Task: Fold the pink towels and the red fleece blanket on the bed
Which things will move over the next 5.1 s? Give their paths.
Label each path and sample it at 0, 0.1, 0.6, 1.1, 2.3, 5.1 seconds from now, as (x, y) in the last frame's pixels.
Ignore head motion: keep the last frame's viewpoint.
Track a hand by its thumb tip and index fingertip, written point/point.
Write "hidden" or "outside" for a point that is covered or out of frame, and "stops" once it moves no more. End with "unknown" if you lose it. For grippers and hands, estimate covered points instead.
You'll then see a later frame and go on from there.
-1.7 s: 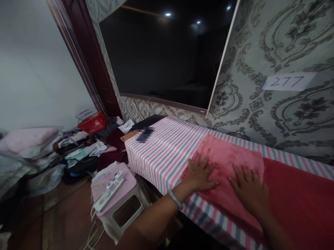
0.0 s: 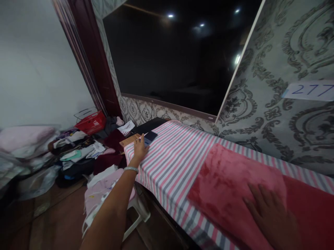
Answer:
right hand: (246, 201)/(248, 184) (246, 202)/(248, 183) (247, 198)/(249, 184) (248, 198)/(249, 184) (245, 189)/(250, 175) unknown

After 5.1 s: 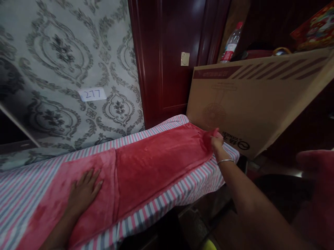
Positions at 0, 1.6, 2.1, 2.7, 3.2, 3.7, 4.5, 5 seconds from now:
left hand: (98, 181)/(98, 171) (142, 140)/(131, 139) (140, 138)/(132, 135) (144, 139)/(137, 132) (162, 158)/(154, 148) (163, 158)/(155, 148) (155, 150)/(151, 143) (150, 150)/(145, 144)

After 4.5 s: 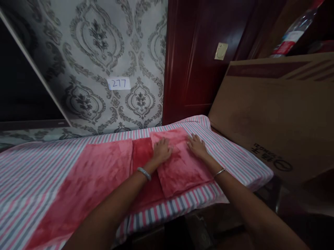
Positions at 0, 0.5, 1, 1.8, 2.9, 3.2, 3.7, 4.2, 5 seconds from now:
pink-red fleece blanket: (142, 167) (142, 167) (142, 167) (142, 167) (142, 167) (142, 167) (144, 172) (145, 170) (151, 170)
left hand: (172, 147)/(168, 139) (166, 146)/(161, 138) (166, 145)/(161, 137) (180, 176)/(174, 160) (134, 196)/(127, 186) (134, 209)/(128, 193) (123, 207)/(125, 195) (131, 191)/(131, 195) (147, 201)/(149, 198)
right hand: (186, 142)/(185, 136) (173, 138)/(172, 134) (182, 134)/(182, 130) (192, 158)/(191, 149) (203, 158)/(202, 153) (182, 149)/(180, 141) (130, 151)/(131, 144) (132, 146)/(128, 137) (138, 151)/(137, 142)

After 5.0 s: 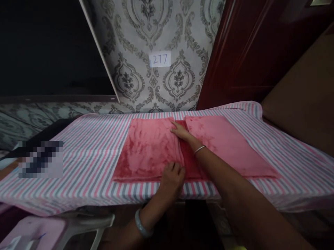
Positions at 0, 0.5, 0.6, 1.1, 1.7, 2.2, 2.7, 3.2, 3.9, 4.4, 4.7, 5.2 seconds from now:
left hand: (184, 173)/(185, 171) (153, 150)/(149, 138) (154, 152)/(150, 139) (154, 153)/(156, 142) (166, 177)/(170, 163) (166, 177)/(171, 164) (148, 168)/(151, 156) (149, 177)/(151, 161) (150, 176)/(150, 161) (152, 179)/(151, 161) (151, 176)/(151, 160) (142, 176)/(145, 167)
right hand: (171, 129)/(170, 121) (159, 144)/(162, 133) (160, 144)/(163, 134) (160, 144)/(162, 134) (152, 151)/(145, 144) (166, 128)/(165, 122) (147, 133)/(143, 125) (139, 132)/(135, 126) (130, 134)/(127, 126) (131, 127)/(130, 126) (132, 126)/(131, 123) (130, 157)/(123, 152)

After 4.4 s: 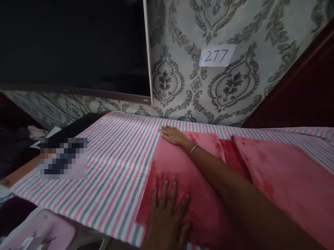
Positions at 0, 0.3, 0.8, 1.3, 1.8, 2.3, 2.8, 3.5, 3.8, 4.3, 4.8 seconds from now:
left hand: (186, 219)/(189, 195) (186, 218)/(190, 194) (180, 224)/(185, 209) (172, 236)/(178, 217) (171, 233)/(178, 218) (214, 243)/(223, 224) (213, 238)/(221, 220) (213, 236)/(223, 219) (204, 240)/(213, 218) (152, 193)/(141, 174) (177, 200)/(156, 164)
right hand: (160, 134)/(158, 131) (161, 133)/(159, 128) (163, 183)/(152, 170) (161, 171)/(154, 157) (187, 176)/(178, 160) (193, 161)/(186, 149) (195, 138)/(193, 130) (252, 184)/(246, 165) (251, 191)/(244, 171) (221, 225)/(216, 193) (170, 229)/(175, 182)

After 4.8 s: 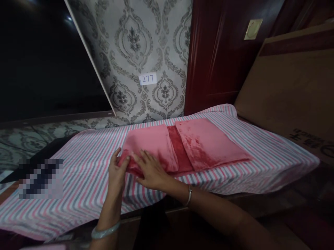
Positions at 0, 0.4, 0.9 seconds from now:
pink-red fleece blanket: (177, 149) (178, 146) (194, 134)
left hand: (130, 156)/(121, 148) (123, 154)/(122, 150) (163, 143)/(159, 141)
right hand: (135, 178)/(132, 152) (136, 155)/(133, 140) (221, 130)/(221, 128)

